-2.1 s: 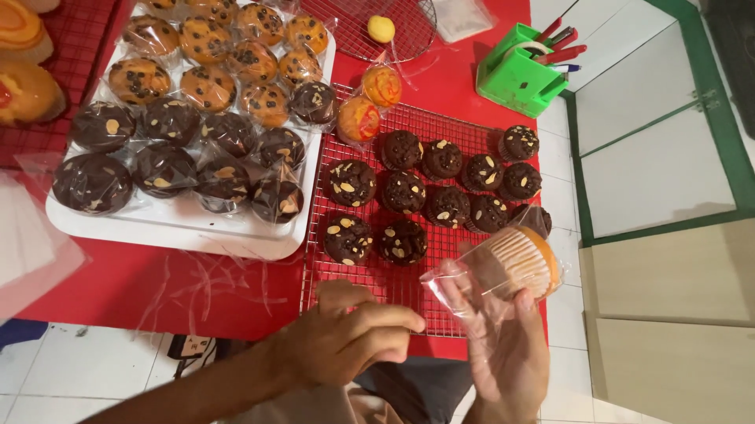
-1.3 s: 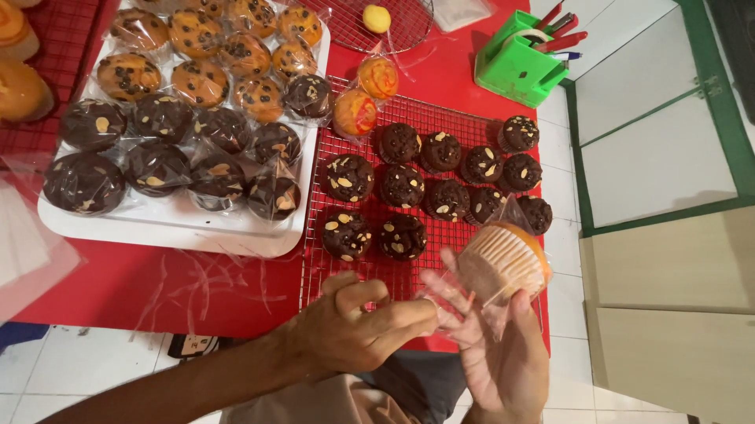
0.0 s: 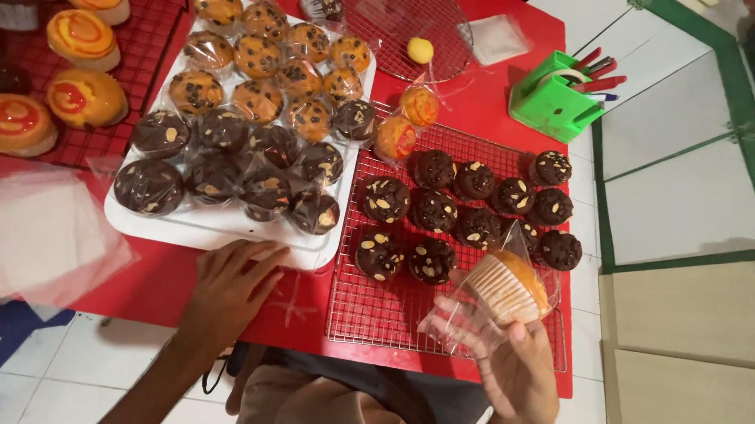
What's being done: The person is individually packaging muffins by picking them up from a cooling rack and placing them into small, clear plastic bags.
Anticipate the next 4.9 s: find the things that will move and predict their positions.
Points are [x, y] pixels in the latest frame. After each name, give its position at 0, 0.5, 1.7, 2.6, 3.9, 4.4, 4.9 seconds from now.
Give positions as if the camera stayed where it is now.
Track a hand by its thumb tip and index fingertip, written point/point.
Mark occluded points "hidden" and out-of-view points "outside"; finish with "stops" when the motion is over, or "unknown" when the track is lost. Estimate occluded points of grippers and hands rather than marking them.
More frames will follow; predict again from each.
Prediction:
orange swirl muffin in clear plastic bag: [510, 286] [507, 285] [514, 295] [504, 293] [513, 322] [505, 327] [519, 344]
left hand: [278, 276]/[283, 251] [258, 309]/[283, 270] [306, 302]/[321, 280] outside/[452, 378] [479, 378]/[479, 362] [496, 400]/[490, 354] [512, 375]/[524, 288]
right hand: [513, 324]/[490, 267] [510, 320]/[487, 266] [525, 332]/[494, 281] [518, 334]/[482, 284] [491, 362]/[478, 323] [478, 369]/[470, 333] [488, 382]/[480, 347]

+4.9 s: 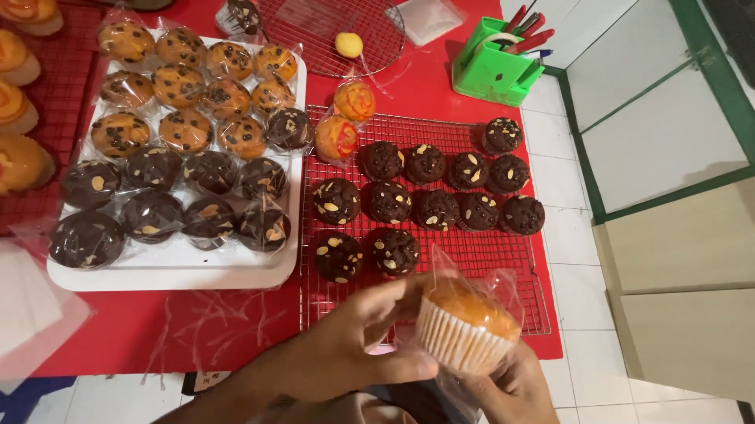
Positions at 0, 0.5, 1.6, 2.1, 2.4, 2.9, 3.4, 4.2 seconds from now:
orange swirl muffin in clear plastic bag: [467, 326] [432, 304] [437, 341] [434, 365] [425, 386] [435, 353] [334, 338] [419, 100]
left hand: [433, 365]/[455, 271] [406, 340]/[419, 266] [399, 385]/[424, 294] [386, 421]/[428, 308] [386, 406]/[427, 333] [375, 378]/[367, 338] [349, 376]/[314, 299] [428, 139]/[421, 85]
right hand: [453, 368]/[446, 334] [497, 364]/[521, 334] [452, 372]/[440, 342] unknown

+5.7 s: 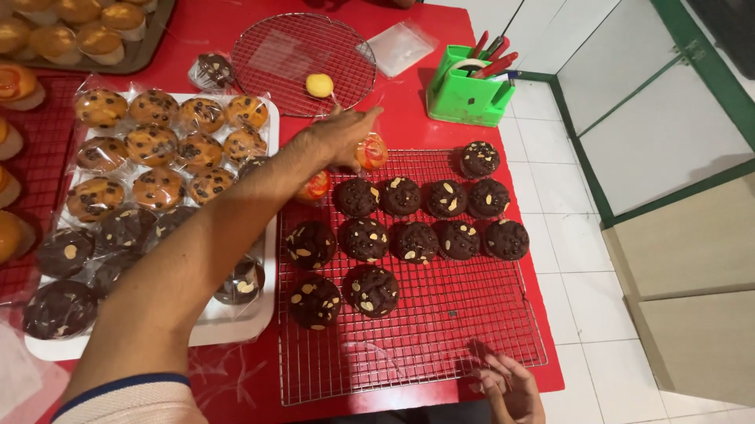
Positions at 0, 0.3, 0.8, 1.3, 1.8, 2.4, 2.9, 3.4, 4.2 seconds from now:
left hand: [364, 180]/[380, 107] [360, 175]/[376, 105] [365, 181]/[377, 100] [379, 177]/[367, 104] [351, 142]/[343, 75] [230, 380]/[232, 370] [94, 416]/[110, 399] [12, 371]/outside outside
right hand: [486, 382]/[500, 357] [486, 380]/[500, 355] [487, 379]/[501, 355] [489, 380]/[503, 358] [504, 371]/[518, 351] [402, 359]/[399, 349] [359, 358]/[372, 336] outside [291, 415]/[278, 403]

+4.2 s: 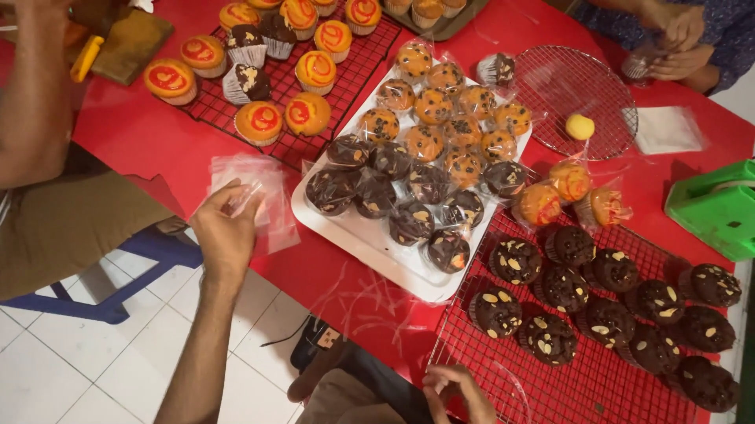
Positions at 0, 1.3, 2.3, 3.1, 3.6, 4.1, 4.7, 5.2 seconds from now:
clear plastic bag: [250, 196] [487, 334] [540, 396] [619, 410] [615, 373] [663, 412] [661, 414] [570, 423]
left hand: [260, 195]/[250, 186] [442, 330]/[453, 325] outside outside [583, 415]/[581, 407] outside outside [593, 408]/[618, 363]
right hand: [427, 386]/[426, 369] [539, 394]/[520, 349] outside outside outside outside outside outside/[577, 394]

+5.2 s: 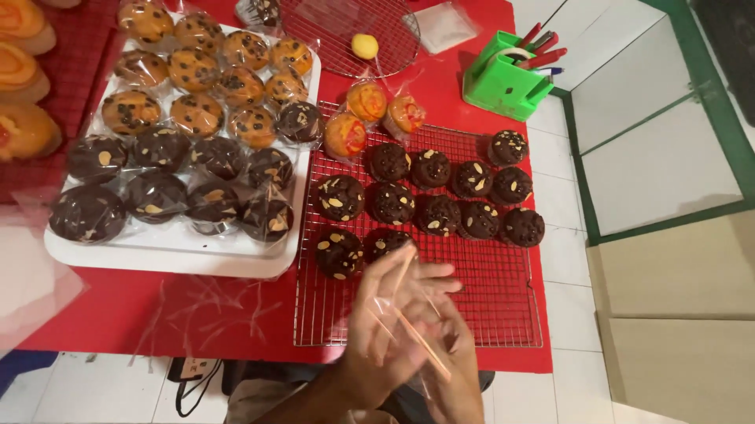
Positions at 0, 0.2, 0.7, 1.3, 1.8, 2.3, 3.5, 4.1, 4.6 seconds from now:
clear plastic bag: [401, 324] [390, 306] [387, 311] [358, 306] [359, 302] [352, 284] [335, 297] [296, 278] [301, 270]
left hand: [403, 303]/[411, 252] [408, 324]/[395, 251] [404, 333]/[391, 264] [372, 339]/[349, 255] [366, 324]/[364, 258] [353, 302]/[368, 247] [344, 311]/[342, 252] [280, 265]/[304, 226] [266, 246]/[300, 212]
right hand: [416, 327]/[423, 291] [444, 341]/[451, 327] [427, 333]/[414, 329] [416, 307]/[374, 303] [411, 315]/[376, 294] [424, 313]/[364, 298] [394, 306]/[360, 286] [404, 344]/[387, 333] [380, 280]/[415, 239]

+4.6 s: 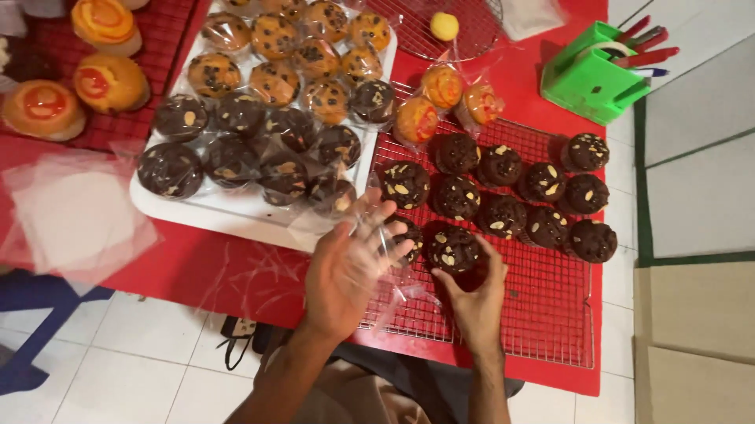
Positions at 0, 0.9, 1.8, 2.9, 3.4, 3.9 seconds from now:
clear plastic bag: [372, 253] [390, 246] [449, 248] [500, 258] [548, 281] [590, 292]
chocolate almond muffin: [453, 250] [448, 340] [484, 333] [492, 334] [510, 332] [527, 334]
left hand: [342, 224]/[375, 194] [377, 231]/[418, 199] [440, 317]/[439, 294] [478, 319]/[475, 309] [490, 339]/[496, 329] [500, 308]/[490, 300]
right hand: [434, 273]/[477, 236] [454, 381]/[453, 307] [476, 374]/[501, 309] [465, 368]/[522, 304] [486, 363]/[531, 330] [503, 367]/[550, 332]

